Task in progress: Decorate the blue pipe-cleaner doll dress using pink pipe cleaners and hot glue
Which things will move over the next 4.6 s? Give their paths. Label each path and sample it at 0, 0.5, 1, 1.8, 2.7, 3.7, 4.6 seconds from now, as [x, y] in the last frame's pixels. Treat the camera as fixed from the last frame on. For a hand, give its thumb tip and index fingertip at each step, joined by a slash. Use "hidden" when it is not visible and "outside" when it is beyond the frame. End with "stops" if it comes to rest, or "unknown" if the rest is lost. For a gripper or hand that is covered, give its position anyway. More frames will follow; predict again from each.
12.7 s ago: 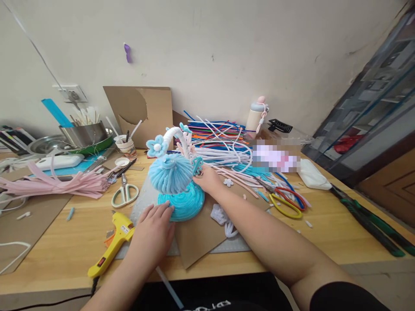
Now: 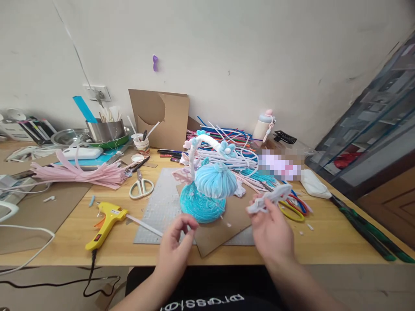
white wavy pipe-cleaner loop: [268, 200] [190, 211] [182, 203] [177, 214] [175, 212] [169, 216] [166, 209]
left hand: [194, 231]/[195, 223] [201, 235]/[199, 238] [186, 221]/[186, 226] [168, 206]/[164, 209] [190, 223]/[188, 226] [186, 225]/[183, 233] [180, 217]/[180, 222]
right hand: [261, 197]/[260, 197] [192, 226]/[192, 223] [186, 221]/[190, 229] [193, 220]/[195, 233] [191, 220]/[193, 227] [183, 221]/[187, 229] [189, 213]/[186, 228]

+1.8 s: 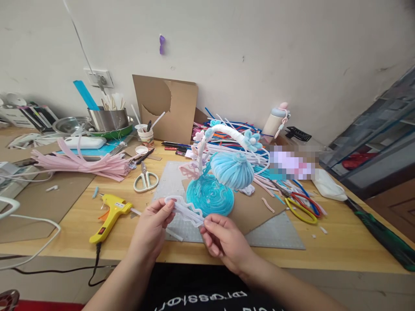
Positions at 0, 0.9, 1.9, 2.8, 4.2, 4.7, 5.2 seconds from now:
white wavy pipe-cleaner loop: [185, 211] [183, 208] [177, 212] [173, 205] [180, 213] [178, 214] [174, 216]
left hand: [177, 202]/[172, 205] [200, 221]/[197, 224] [195, 222]/[191, 230] [189, 214]/[188, 219] [196, 220]/[194, 226] [195, 221]/[195, 225] [186, 215]/[184, 216]
right hand: [203, 218]/[204, 231] [201, 219]/[202, 225] [192, 219]/[195, 227] [198, 210]/[194, 225] [192, 217]/[196, 222] [194, 217]/[197, 222] [190, 220]/[192, 229]

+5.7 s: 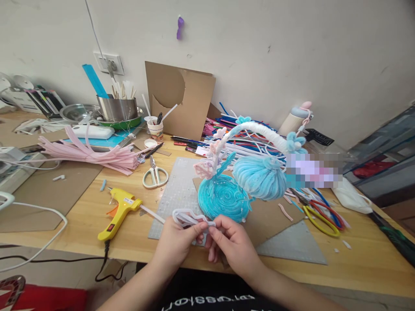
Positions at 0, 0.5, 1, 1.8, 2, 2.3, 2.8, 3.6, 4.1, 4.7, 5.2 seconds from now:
white wavy pipe-cleaner loop: [191, 219] [193, 218] [196, 218] [194, 208] [198, 211] [198, 209] [109, 211] [121, 225] [162, 201] [199, 180] [211, 176]
yellow hot glue gun: [121, 210] [121, 210] [121, 210] [121, 210] [121, 210] [121, 210] [121, 210] [134, 215] [183, 242] [310, 241] [303, 209]
left hand: [210, 222]/[205, 227] [203, 218]/[200, 219] [197, 212]/[194, 214] [207, 222]/[201, 230] [207, 223]/[197, 236] [214, 227]/[201, 236] [131, 232]/[130, 227] [138, 242]/[134, 237] unknown
right hand: [209, 225]/[209, 237] [210, 225]/[214, 238] [210, 224]/[215, 238] [210, 230]/[217, 230] [214, 228]/[214, 233] [213, 233]/[214, 242] [215, 242]/[208, 243] [136, 227]/[125, 237] [169, 274]/[163, 254] [280, 236]/[276, 234] [291, 201]/[283, 200]

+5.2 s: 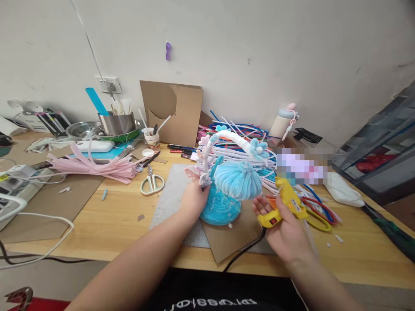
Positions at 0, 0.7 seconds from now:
yellow hot glue gun: [284, 206] [251, 200]
left hand: [207, 186]/[208, 184] [203, 186]/[202, 190]
right hand: [274, 198]/[268, 198] [246, 195]/[246, 190]

